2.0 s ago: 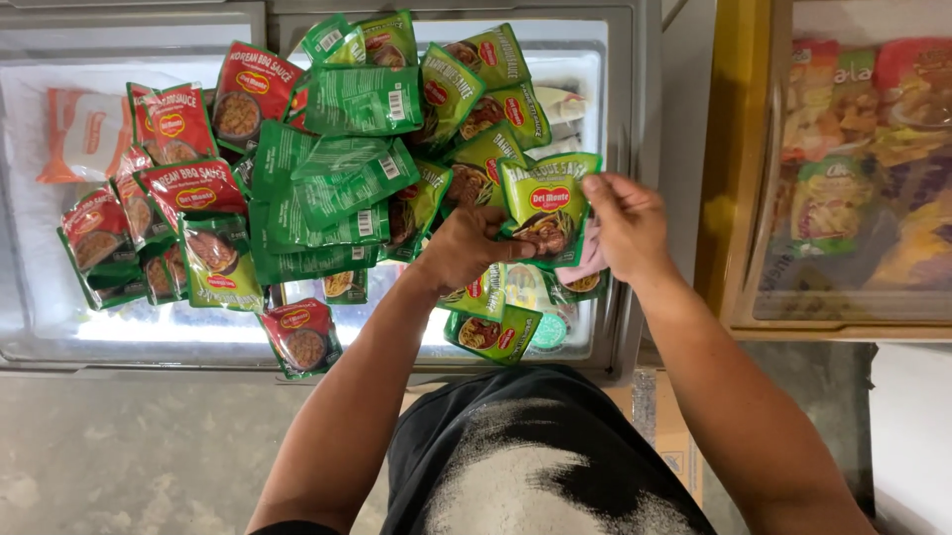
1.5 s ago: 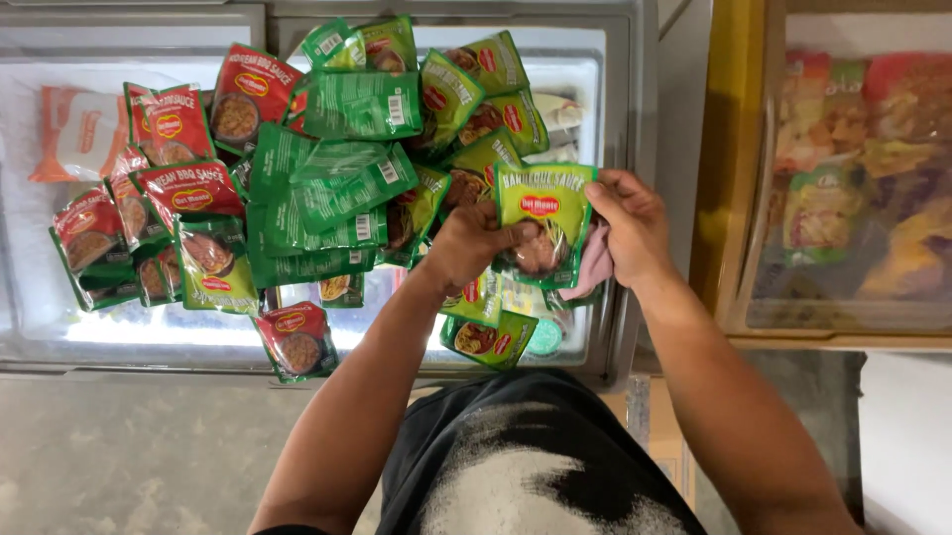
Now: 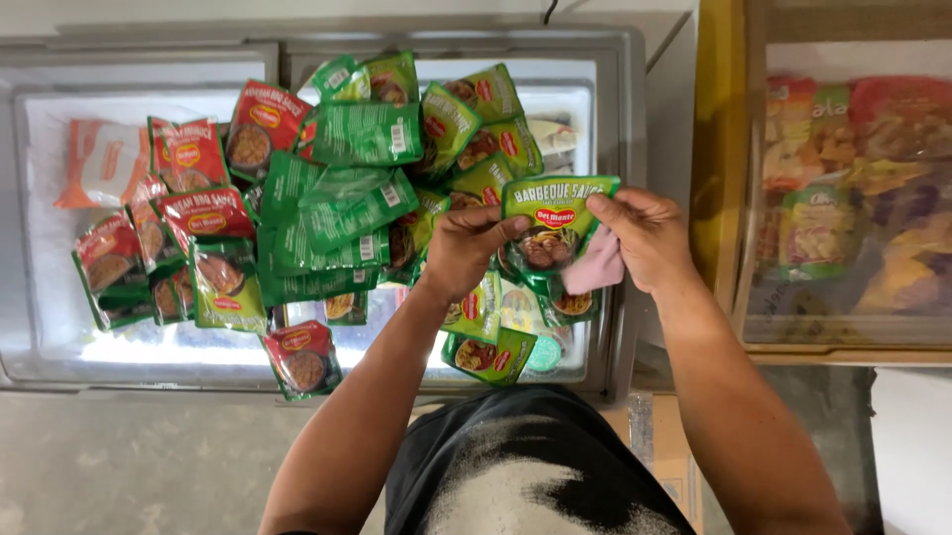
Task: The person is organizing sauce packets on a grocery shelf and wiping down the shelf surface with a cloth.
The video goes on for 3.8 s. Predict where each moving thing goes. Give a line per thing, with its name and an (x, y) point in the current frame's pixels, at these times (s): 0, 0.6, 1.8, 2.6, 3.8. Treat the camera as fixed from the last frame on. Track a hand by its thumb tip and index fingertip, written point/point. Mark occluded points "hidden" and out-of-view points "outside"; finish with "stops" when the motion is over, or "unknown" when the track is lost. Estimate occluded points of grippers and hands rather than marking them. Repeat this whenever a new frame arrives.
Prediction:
green Del Monte barbeque sauce pouch: (555, 223) (732, 6) outside outside outside
small pink cloth: (595, 265) (712, 121) (698, 75) (696, 70) (711, 61)
left hand: (522, 224)/(525, 228) (618, 39)/(628, 26) outside outside outside
right hand: (599, 202)/(593, 207) outside outside outside outside

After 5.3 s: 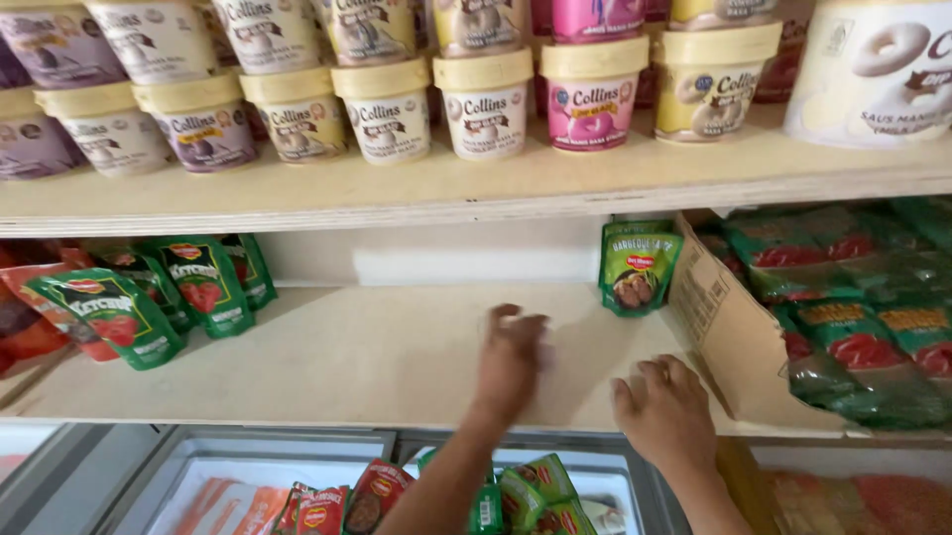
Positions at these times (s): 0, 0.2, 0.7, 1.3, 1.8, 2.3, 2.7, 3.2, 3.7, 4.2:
small pink cloth: (543, 354) (519, 342) (475, 319) (580, 286) (594, 297) (523, 287) (328, 308) (384, 302) (440, 295) (294, 309)
left hand: (534, 350)/(541, 333) (629, 385)/(623, 371) (464, 329)/(464, 325) (580, 303)/(564, 273) (586, 301)/(589, 293) (505, 293)/(507, 286) (317, 329)/(314, 329) (348, 345)/(345, 334) (425, 314)/(435, 302) (284, 339)/(282, 325)
right hand: (621, 386)/(644, 367) (633, 397)/(642, 380) (641, 394)/(649, 375) (626, 391)/(644, 371) (627, 390)/(646, 370) (628, 391)/(645, 368) (630, 390)/(645, 369) (560, 393)/(586, 365) (445, 388)/(481, 358) (445, 391)/(482, 362)

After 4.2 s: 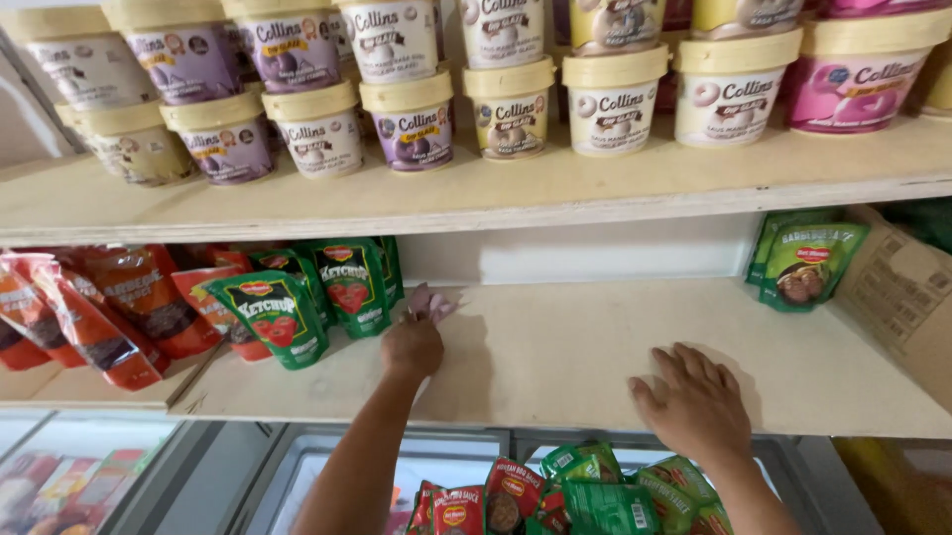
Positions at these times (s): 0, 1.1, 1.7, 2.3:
small pink cloth: (430, 305) (446, 363) (598, 493) outside
left hand: (425, 335)/(417, 321) (429, 390)/(429, 374) (568, 468)/(575, 481) (639, 527)/(637, 510)
right hand: (636, 385)/(661, 355) (640, 375)/(656, 347) (665, 460)/(668, 426) outside

